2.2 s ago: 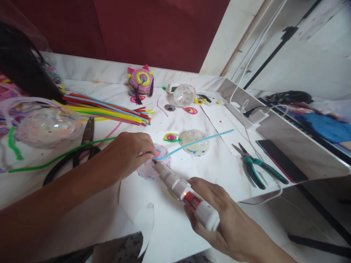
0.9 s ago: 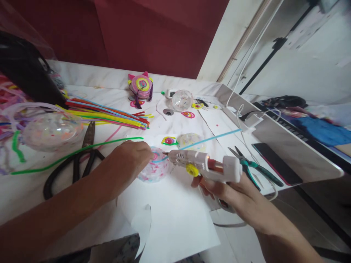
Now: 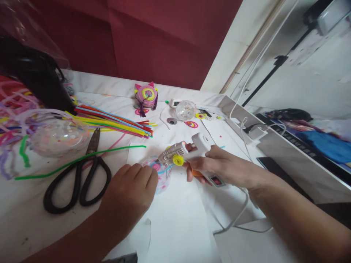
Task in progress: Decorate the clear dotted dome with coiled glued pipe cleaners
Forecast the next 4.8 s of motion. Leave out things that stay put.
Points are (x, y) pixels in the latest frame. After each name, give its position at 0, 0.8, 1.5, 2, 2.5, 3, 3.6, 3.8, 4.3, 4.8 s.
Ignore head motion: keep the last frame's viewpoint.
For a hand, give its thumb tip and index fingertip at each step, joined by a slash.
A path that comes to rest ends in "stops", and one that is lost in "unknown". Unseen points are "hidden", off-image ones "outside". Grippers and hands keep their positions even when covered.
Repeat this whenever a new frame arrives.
white hot glue gun: (193, 155) (176, 154) (168, 161) (151, 177) (158, 207) (173, 223) (190, 223) (191, 217) (194, 210) (203, 201)
light blue pipe cleaner: (163, 172) (154, 171) (153, 169) (151, 168) (196, 179) (199, 175) (196, 160) (196, 157) (200, 151) (194, 146)
left hand: (147, 173)/(152, 179) (148, 183)/(154, 178) (140, 176)/(138, 189) (140, 168)/(151, 165) (143, 168)/(156, 168) (140, 170)/(158, 169) (152, 171)/(155, 172) (153, 167)/(154, 172) (156, 167)/(155, 176) (156, 166)/(155, 174)
right hand: (184, 163)/(189, 183) (176, 165)/(188, 186) (176, 174)/(190, 191) (181, 187)/(196, 197) (183, 218)/(186, 230) (189, 227)/(182, 232) (195, 237)/(190, 234) (193, 232)/(190, 229) (199, 229)/(187, 218) (206, 217)/(201, 218)

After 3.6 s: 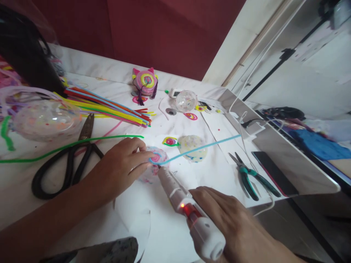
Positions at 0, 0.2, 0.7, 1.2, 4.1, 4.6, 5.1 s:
white hot glue gun: (189, 210) (191, 204) (193, 198) (203, 188) (239, 156) (240, 161) (241, 167)
light blue pipe cleaner: (195, 150) (195, 147) (200, 142) (194, 136) hidden (190, 167) (196, 169)
right hand: (191, 223)/(186, 220) (189, 218)/(186, 215) (196, 215)/(184, 205) (202, 205)/(198, 206) (234, 167)/(230, 164) (233, 175)/(238, 168) unknown

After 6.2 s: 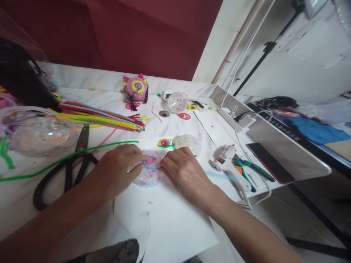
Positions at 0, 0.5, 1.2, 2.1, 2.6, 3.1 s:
light blue pipe cleaner: (158, 167) (158, 165) (157, 161) (199, 141) (197, 135) (188, 127)
left hand: (139, 158)/(144, 166) (139, 158)/(144, 165) (144, 159)/(148, 163) (147, 158)/(150, 163) (146, 157)/(151, 165) (147, 159)/(152, 164)
right hand: (160, 165)/(164, 170) (163, 162)/(156, 161) (162, 156)/(156, 161) (158, 154)/(156, 159) (157, 151)/(155, 157) (154, 149)/(154, 156)

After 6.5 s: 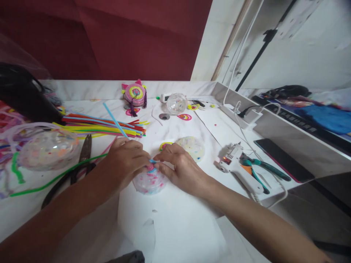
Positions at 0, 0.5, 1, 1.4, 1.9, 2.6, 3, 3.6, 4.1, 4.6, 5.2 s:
light blue pipe cleaner: (122, 130) (98, 149) (93, 163) (140, 169) (141, 169) (149, 168) (135, 212) (136, 211) (145, 210) (165, 210) (152, 180)
left hand: (149, 162)/(149, 166) (145, 162)/(149, 161) (141, 161)/(148, 158) (140, 164)/(146, 159) (140, 167)/(146, 156) (138, 169)/(145, 159) (139, 173)/(143, 162) (139, 172)/(145, 170) (140, 169)/(144, 173) unknown
right hand: (156, 163)/(152, 163) (155, 164)/(151, 165) (154, 163)/(151, 167) (155, 164)/(151, 168) (154, 164)/(151, 169) (154, 166)/(156, 171) (156, 166)/(157, 172) (157, 165)/(158, 173) (158, 166)/(158, 174) (156, 166)/(157, 174) (151, 186)/(151, 173)

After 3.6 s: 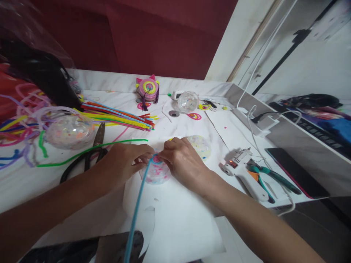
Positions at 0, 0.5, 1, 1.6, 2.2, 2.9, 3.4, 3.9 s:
light blue pipe cleaner: (140, 196) (148, 196) (166, 200) (158, 170) (158, 165) (160, 163) stops
right hand: (163, 158)/(163, 166) (164, 159)/(163, 166) (162, 159)/(162, 166) (156, 176)/(157, 165) (166, 166)/(161, 167) (168, 161)/(157, 167) (168, 160)/(154, 162) (168, 160)/(154, 161)

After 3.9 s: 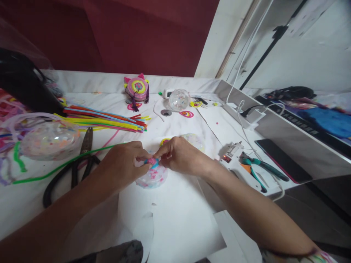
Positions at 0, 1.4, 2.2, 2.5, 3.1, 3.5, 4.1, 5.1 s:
left hand: (146, 162)/(149, 164) (149, 160)/(152, 163) (146, 162)/(148, 165) (145, 163)/(150, 164) (150, 165)/(155, 168) (147, 169)/(155, 171) (144, 167)/(154, 172) (150, 176)/(152, 163)
right hand: (163, 162)/(148, 165) (162, 160)/(154, 163) (162, 161)/(150, 163) (163, 161)/(151, 161) (164, 160)/(153, 159) (162, 162)/(152, 158) (166, 159)/(158, 164) (156, 160)/(159, 164)

